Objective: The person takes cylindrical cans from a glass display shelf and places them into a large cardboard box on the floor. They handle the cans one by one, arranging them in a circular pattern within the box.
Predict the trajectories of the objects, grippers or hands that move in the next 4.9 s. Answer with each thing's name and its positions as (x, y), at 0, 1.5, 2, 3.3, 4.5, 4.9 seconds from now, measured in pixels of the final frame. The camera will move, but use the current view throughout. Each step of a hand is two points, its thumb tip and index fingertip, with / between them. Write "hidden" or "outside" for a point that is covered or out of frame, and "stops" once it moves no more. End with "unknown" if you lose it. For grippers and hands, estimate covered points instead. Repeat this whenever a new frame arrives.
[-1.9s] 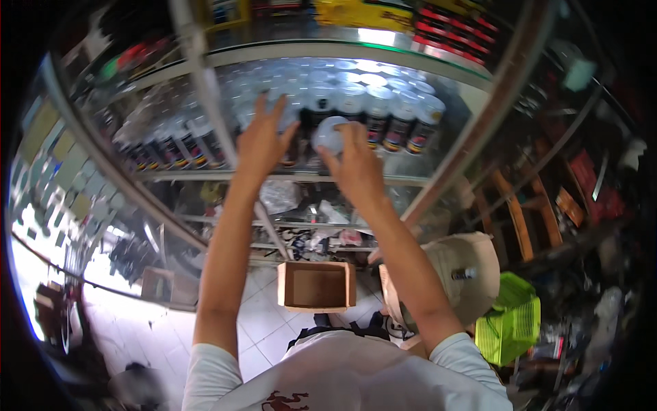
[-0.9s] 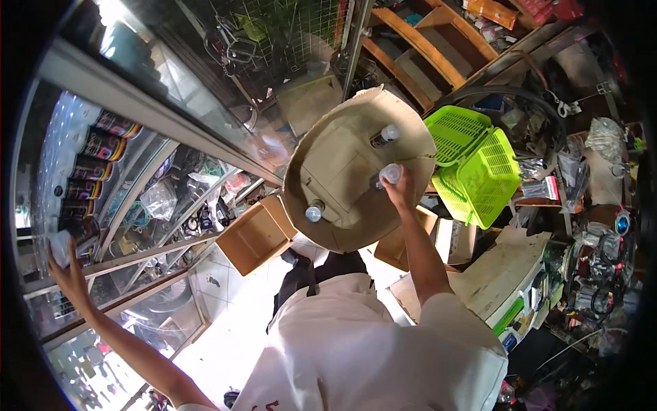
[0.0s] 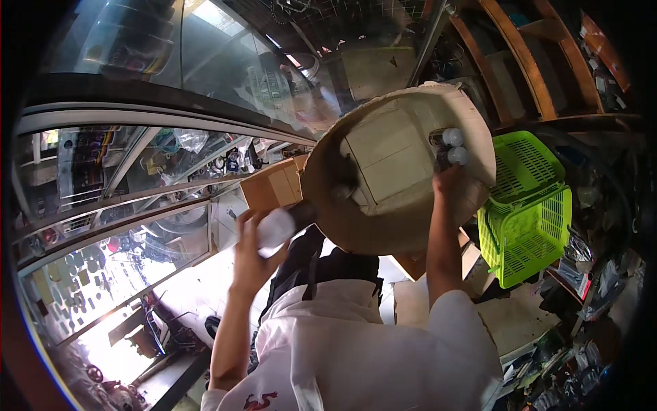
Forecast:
black spray can with clear cap: (283, 225) hidden hidden (344, 196) stops
black spray can with clear cap: (75, 195) (75, 195) (80, 187) (361, 232) (438, 126) (438, 121)
black spray can with clear cap: (74, 207) (74, 207) (74, 207) (63, 203) (134, 316) (261, 236)
left hand: (286, 243)/(268, 211) (250, 247)/(245, 228) (131, 262)/(121, 254) (60, 211)/(53, 207) (114, 320)/(109, 328) (254, 255)/(223, 231)
right hand: (437, 164)/(455, 161) (275, 223)/(278, 207) (75, 194)/(63, 180) (352, 242)/(387, 229) (433, 131)/(443, 117) (438, 131)/(447, 117)

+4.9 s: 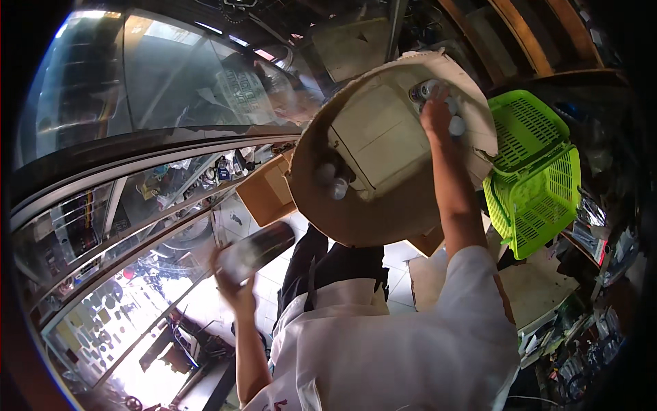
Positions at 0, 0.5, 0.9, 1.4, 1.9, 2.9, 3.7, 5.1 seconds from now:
black spray can with clear cap: (257, 250) (354, 198) (353, 195) hidden hidden (353, 200) stops
black spray can with clear cap: hidden hidden hidden hidden (79, 273) (225, 298) (413, 83) (417, 77)
black spray can with clear cap: (82, 266) (82, 266) (82, 266) (82, 266) (82, 266) (78, 253) (212, 291) (369, 205)
left hand: (254, 269)/(218, 251) (355, 208)/(358, 198) (352, 204)/(352, 195) (298, 238)/(293, 216) (162, 283)/(154, 274) (78, 252)/(72, 263) (213, 307)/(186, 302) (365, 218)/(368, 203)
right hand: (427, 103)/(434, 86) (412, 212)/(433, 198) (411, 227)/(430, 214) (310, 225)/(316, 203) (92, 281)/(77, 273) (218, 313)/(214, 292) (406, 91)/(416, 73) (368, 200)/(367, 192)

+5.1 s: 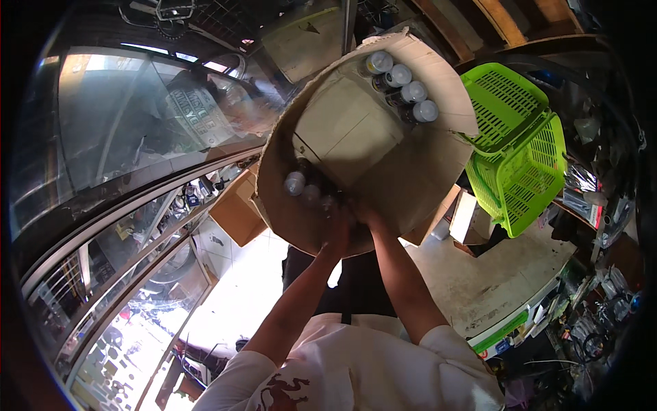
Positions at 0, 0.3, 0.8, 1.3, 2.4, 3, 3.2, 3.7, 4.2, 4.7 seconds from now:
black spray can with clear cap: (101, 408) (101, 408) (101, 408) (101, 408) (186, 391) (363, 126) (364, 93) (359, 69) stops
black spray can with clear cap: (100, 405) (100, 405) (100, 405) (100, 405) (74, 333) (150, 361) (181, 343) (243, 302) (300, 180) (288, 168)
left hand: (345, 222)/(346, 206) (353, 231)/(345, 209) (255, 276)/(247, 256) (155, 337)/(145, 332) (71, 312)/(68, 320) (139, 359)/(133, 364) (181, 348)/(162, 350) (260, 314)/(226, 299) (301, 194)/(289, 168) (288, 169)/(288, 151)
right hand: (345, 202)/(343, 194) (357, 203)/(359, 198) (345, 209)/(355, 203) (128, 348)/(117, 334) (223, 354)/(211, 340) (354, 126)/(382, 106) (352, 97)/(375, 81) (348, 78)/(372, 59) (360, 198)/(373, 180) (372, 230)/(387, 213)

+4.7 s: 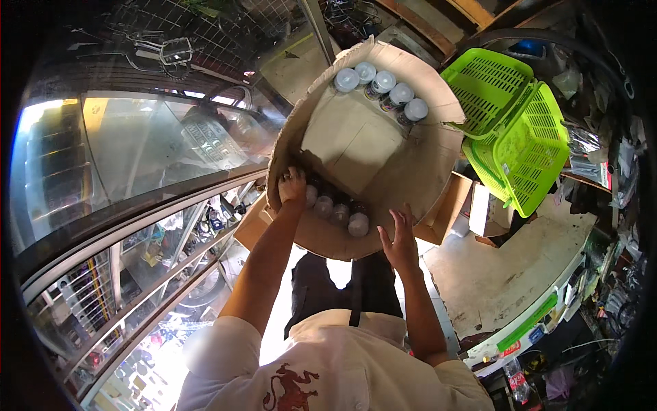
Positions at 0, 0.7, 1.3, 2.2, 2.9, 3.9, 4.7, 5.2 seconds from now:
black spray can with clear cap: (110, 353) (110, 353) (110, 353) (108, 344) (151, 349) (401, 304) (423, 134) (424, 130)
black spray can with clear cap: (109, 345) (109, 345) (109, 345) (109, 345) (98, 330) (282, 332) (308, 191) (303, 159)
left hand: (299, 183)/(298, 167) (295, 288)/(291, 268) (211, 343)/(204, 335) (140, 367)/(130, 365) (100, 325)/(96, 328) (288, 327)/(272, 323) (314, 204)/(306, 176) (304, 170)/(304, 147)
right hand: (381, 228)/(393, 209) (324, 252)/(331, 233) (225, 319)/(217, 301) (105, 342)/(94, 340) (163, 348)/(153, 348) (397, 308)/(419, 307) (413, 139)/(429, 130) (401, 160)/(424, 151)

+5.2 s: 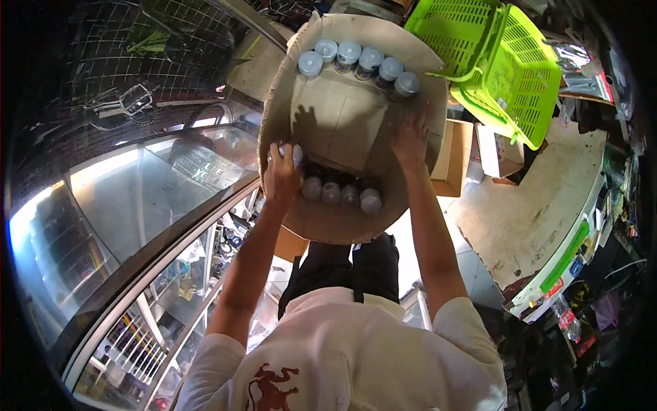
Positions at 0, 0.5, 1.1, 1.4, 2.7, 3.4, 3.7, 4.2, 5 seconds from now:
black spray can with clear cap: hidden hidden hidden hidden (159, 380) (177, 391) (214, 391) (301, 316) (404, 109)
black spray can with clear cap: hidden hidden hidden hidden (164, 387) (147, 370) (158, 378) (202, 393) (301, 295)
left hand: (298, 166)/(289, 145) (290, 166)/(287, 149) (341, 199)/(330, 176) (364, 286)/(354, 268) (214, 395)/(205, 395) (148, 362)/(144, 368) (159, 374)/(156, 379) (208, 403)/(202, 409) (317, 300)/(284, 288)
right hand: (392, 125)/(411, 109) (384, 182)/(403, 163) (384, 219)/(397, 197) (381, 247)/(380, 226) (165, 381)/(153, 382) (186, 393)/(178, 395) (224, 397)/(214, 395) (301, 321)/(310, 317) (403, 112)/(404, 101)

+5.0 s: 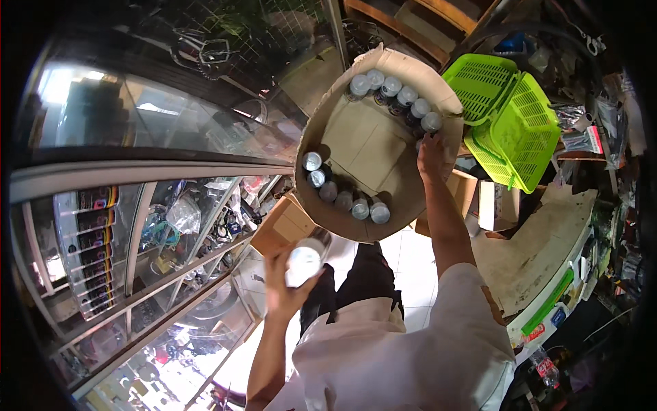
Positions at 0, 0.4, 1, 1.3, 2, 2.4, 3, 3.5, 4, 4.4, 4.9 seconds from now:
black spray can with clear cap: (307, 259) (387, 199) (399, 199) (399, 197) hidden hidden hidden hidden hidden hidden hidden
black spray can with clear cap: hidden hidden hidden hidden hidden (98, 305) (98, 305) (96, 305) (101, 314) (124, 339) (235, 348)
black spray can with clear cap: hidden hidden hidden hidden hidden (95, 312) (95, 312) (95, 312) (91, 305) (88, 304) (143, 343)
left hand: (317, 274)/(293, 247) (389, 213)/(381, 187) (391, 213)/(393, 188) (389, 214)/(389, 190) (284, 302)/(276, 293) (253, 355)/(245, 352) (207, 377)/(200, 374) (129, 352)/(120, 349) (89, 304)/(79, 303) (93, 304)/(86, 310) (140, 353)/(126, 353)
right hand: (422, 147)/(426, 137) (426, 170)/(439, 158) (414, 239)/(426, 228) (402, 241)/(414, 230) (338, 271)/(342, 251) (266, 317)/(260, 299) (137, 347)/(126, 336) (105, 323)/(91, 314) (108, 328)/(97, 324) (135, 356)/(117, 352) (238, 366)/(234, 357)

